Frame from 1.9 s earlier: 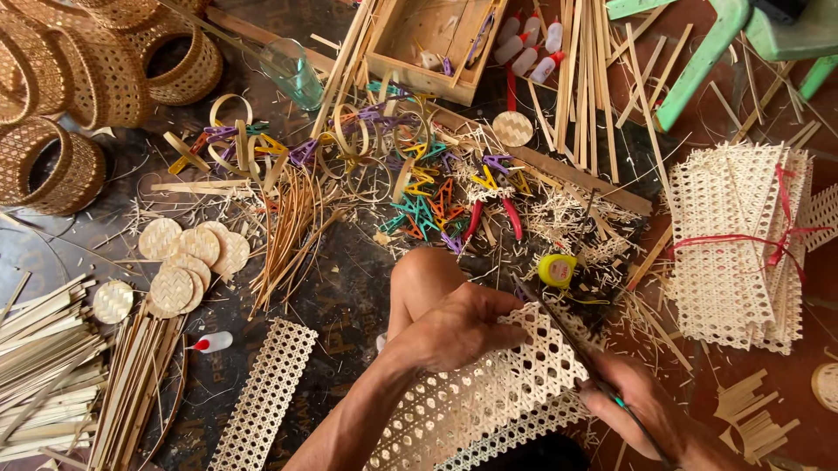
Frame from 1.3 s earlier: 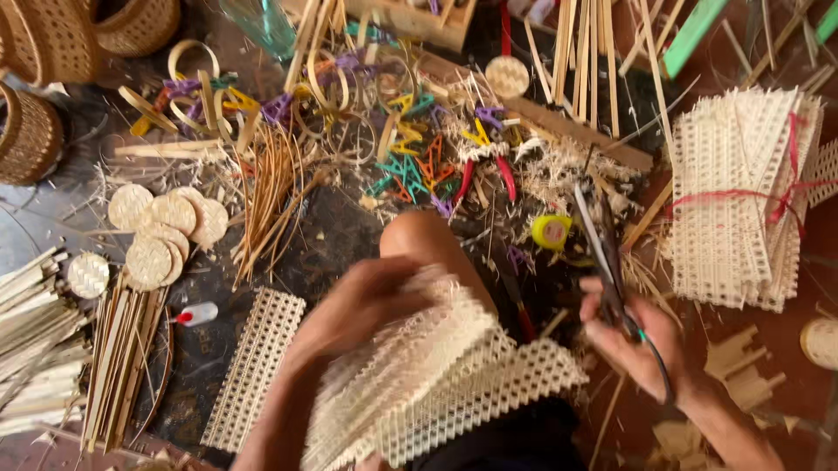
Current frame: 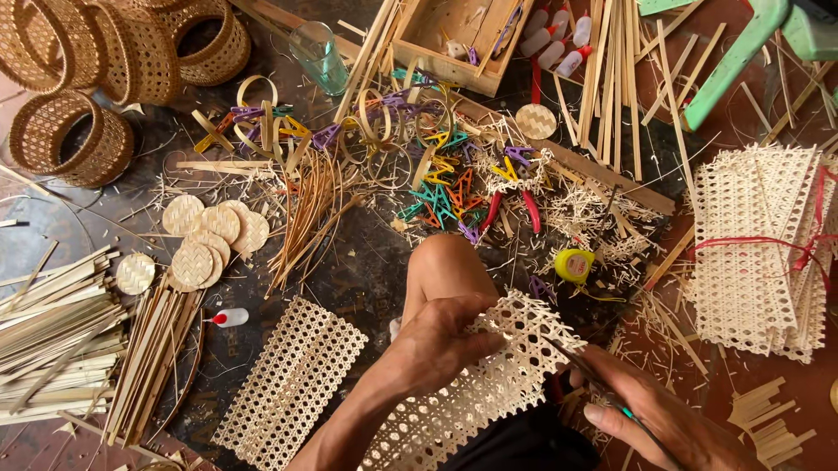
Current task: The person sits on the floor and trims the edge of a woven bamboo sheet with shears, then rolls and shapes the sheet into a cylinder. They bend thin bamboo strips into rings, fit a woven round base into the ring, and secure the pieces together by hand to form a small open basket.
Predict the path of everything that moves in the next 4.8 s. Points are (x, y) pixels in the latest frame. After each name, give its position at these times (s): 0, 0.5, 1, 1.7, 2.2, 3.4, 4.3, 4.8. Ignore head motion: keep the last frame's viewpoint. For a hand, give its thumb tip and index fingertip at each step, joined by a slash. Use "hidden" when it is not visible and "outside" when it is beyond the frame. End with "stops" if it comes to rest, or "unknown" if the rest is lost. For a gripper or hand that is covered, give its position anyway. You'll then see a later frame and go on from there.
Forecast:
metal shears with dark handles: (602, 390) (608, 384) (594, 368) (521, 380) (567, 398) (581, 369) (531, 366) (594, 395)
woven bamboo sheet: (465, 390) (492, 402) (496, 399) (281, 379) (281, 379) (281, 379) hidden hidden
woven bamboo sheet: hidden hidden (429, 328) (400, 372) (403, 396) (472, 401) (282, 383) (282, 383)
woven bamboo sheet: hidden hidden hidden hidden hidden hidden (395, 399) (423, 398)
left hand: (500, 348)/(503, 321) (535, 361)/(543, 339) (548, 364)/(570, 339) (439, 345)/(419, 308) (448, 346)/(452, 343) (534, 371)/(533, 362) (463, 384)/(450, 334) (457, 348)/(464, 338)
right hand: (610, 422)/(596, 361) (604, 401)/(588, 354) (595, 389)/(581, 359) (517, 400)/(514, 378) (555, 414)/(541, 367) (586, 399)/(571, 367) (522, 397)/(527, 371) (593, 417)/(582, 374)

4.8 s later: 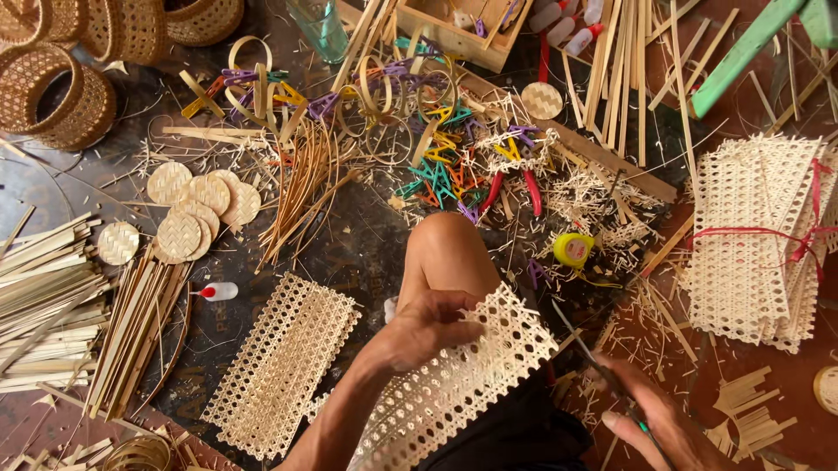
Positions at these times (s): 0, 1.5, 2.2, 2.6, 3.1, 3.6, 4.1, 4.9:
metal shears with dark handles: (609, 379) (595, 388) (574, 381) (573, 360) (543, 387) (590, 385) (613, 394) (607, 376)
woven bamboo sheet: (448, 386) (490, 404) (459, 412) (296, 358) (289, 369) stops
woven bamboo sheet: hidden hidden hidden (416, 383) (413, 396) (432, 393) (471, 387) (486, 376)
left hand: (478, 334)/(484, 323) (541, 359)/(559, 350) (504, 370)/(522, 352) (325, 339)/(315, 292) (450, 394)/(436, 364) (458, 351)/(481, 315) (514, 339)/(511, 301) (548, 326)/(548, 304)
right hand: (609, 402)/(596, 359) (600, 413)/(588, 373) (573, 410)/(569, 395) (566, 388)/(557, 346) (546, 412)/(538, 396) (591, 403)/(574, 359) (604, 400)/(592, 352) (601, 390)/(596, 361)

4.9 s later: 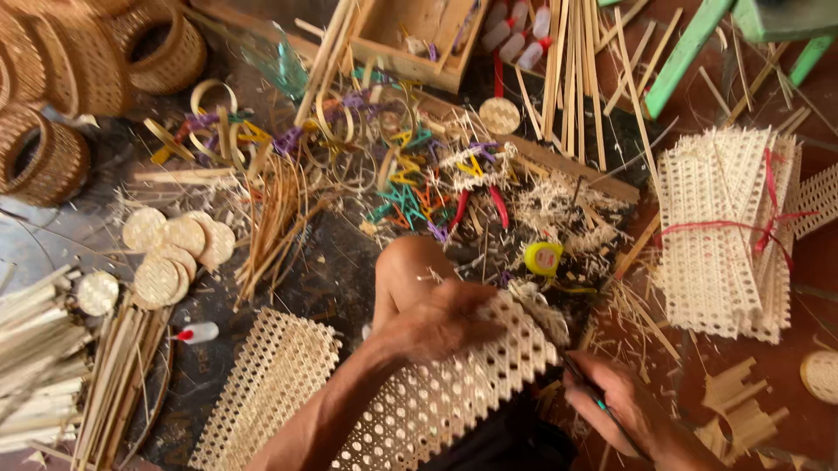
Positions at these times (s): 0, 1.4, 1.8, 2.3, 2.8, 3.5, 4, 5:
metal shears with dark handles: (579, 379) (487, 332) (541, 300) (549, 310) (585, 328) (554, 352) (566, 348) (558, 335)
woven bamboo sheet: (443, 392) (268, 425) stops
woven bamboo sheet: hidden (384, 404) (395, 360) (363, 364) (378, 279) (414, 293) (433, 310) (412, 323)
left hand: (505, 336)/(508, 314) (329, 442)/(365, 407) (447, 359)/(470, 353) (465, 351)/(470, 349) (471, 277)/(483, 282) (511, 307)/(521, 319) (531, 326)/(538, 336) (513, 339)/(515, 332)
right hand: (573, 394)/(568, 366) (477, 359)/(479, 335) (510, 334)/(514, 307) (522, 339)/(527, 306) (551, 351)/(551, 319) (534, 370)/(525, 352) (548, 367)/(544, 363) (540, 364)/(533, 326)

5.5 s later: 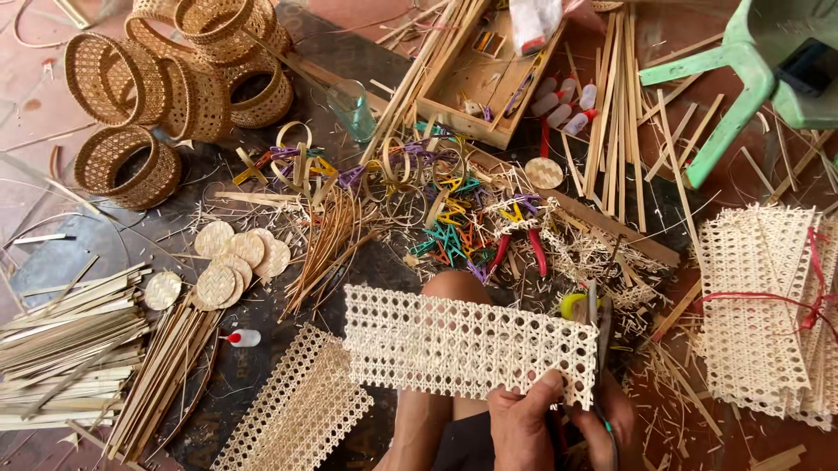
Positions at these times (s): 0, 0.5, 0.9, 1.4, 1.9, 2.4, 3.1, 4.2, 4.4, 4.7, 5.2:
metal shears with dark handles: (600, 373) (587, 348) (595, 304) (601, 382) (575, 386) (585, 390) (607, 386) hidden hidden hidden hidden
stack of woven bamboo sheets: (288, 406) (288, 406) (288, 406) (288, 406) (288, 406) (288, 406) (288, 406) (288, 406) (259, 406) (301, 409) (209, 379)
woven bamboo sheet: (471, 343) (311, 394) (308, 419) (308, 419) (308, 419) (308, 419) (308, 419) hidden hidden hidden hidden
woven bamboo sheet: (426, 373) (426, 373) (438, 364) (424, 336) (431, 350) (440, 348) (467, 368) (320, 399) (331, 389) (347, 388) (263, 354)
left hand: (553, 377)/(555, 364) (432, 359)/(419, 336) (437, 338)/(433, 320) (499, 325)/(520, 315) (513, 339)/(543, 349) (530, 348)/(552, 375) (557, 376)/(579, 398) (355, 403)/(347, 391) (324, 413)/(261, 364) (329, 419)/(312, 396) (250, 403)/(242, 391)
right hand: (580, 411)/(579, 358) (570, 355)/(579, 332) (538, 331)/(547, 308) (586, 394)/(586, 361) (556, 404)/(552, 382) (567, 405)/(558, 391) (591, 408)/(581, 405) (578, 369)/(594, 359) unknown

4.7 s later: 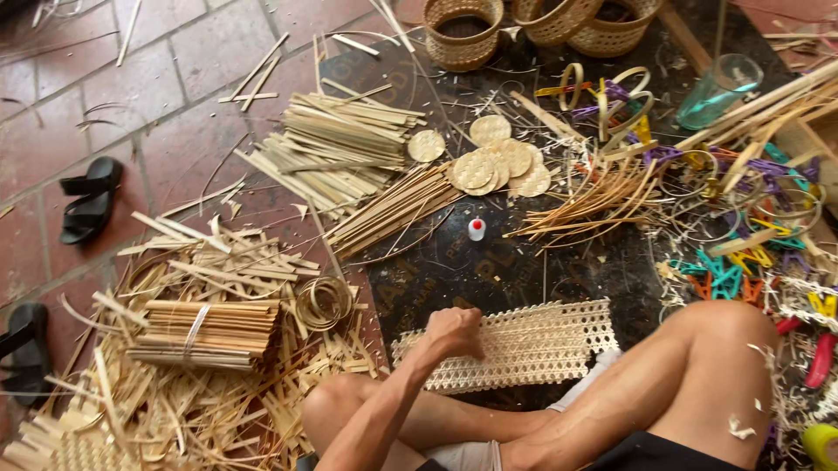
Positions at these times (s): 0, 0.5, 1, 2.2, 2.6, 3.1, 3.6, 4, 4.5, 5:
stack of woven bamboo sheets: (508, 345) (497, 274) (566, 294) (357, 146) stops
woven bamboo sheet: (508, 345) (495, 273) (566, 294) (358, 146) (345, 142) (386, 342) (334, 365) (356, 378) (375, 377) outside
left hand: (481, 359)/(473, 328) (468, 307)/(458, 290) (530, 345)/(521, 303) (448, 313)/(451, 310) (435, 306)/(437, 301) (381, 348)/(382, 320) (321, 370)/(332, 349) (332, 390)/(344, 372) (354, 388)/(354, 367) outside/(341, 439)

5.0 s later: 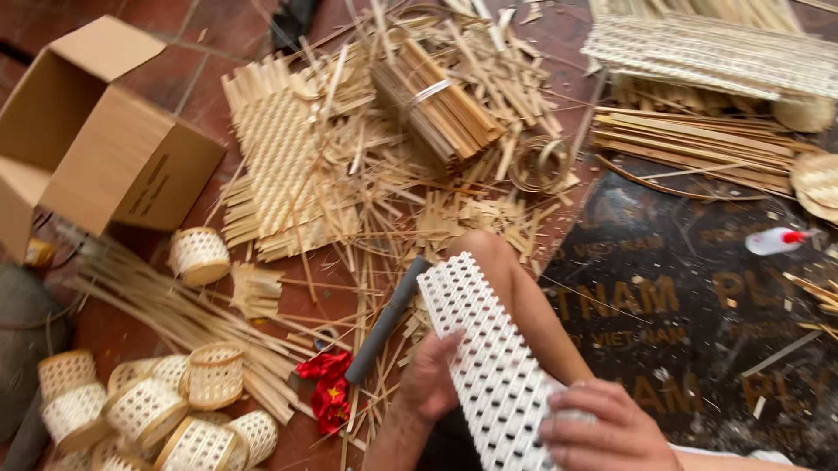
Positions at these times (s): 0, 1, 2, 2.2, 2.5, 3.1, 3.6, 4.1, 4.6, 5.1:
woven bamboo sheet: (495, 366) (485, 357) (473, 373) (467, 353) (459, 343) (462, 337) (442, 333) (595, 314) (680, 377) (681, 375)
thin bamboo ring: hidden hidden hidden hidden hidden (549, 161) (549, 167) (739, 334) (695, 378) (713, 384)
left hand: (459, 329)/(474, 304) (468, 395)/(470, 361) (445, 398)/(451, 384) (451, 398)/(452, 381) (428, 364)/(440, 362) (478, 390)/(442, 300) (457, 366)/(411, 294) (589, 358)/(570, 273) (666, 410)/(680, 335) (692, 407)/(676, 330)
right hand: (576, 464)/(563, 442) (518, 344)/(500, 337) (508, 398)/(492, 383) (492, 389)/(478, 368) (498, 364)/(501, 321) (463, 335)/(465, 287) (547, 197)/(551, 194) (801, 302)/(771, 298) (728, 337)/(727, 340) (717, 379)/(727, 365)

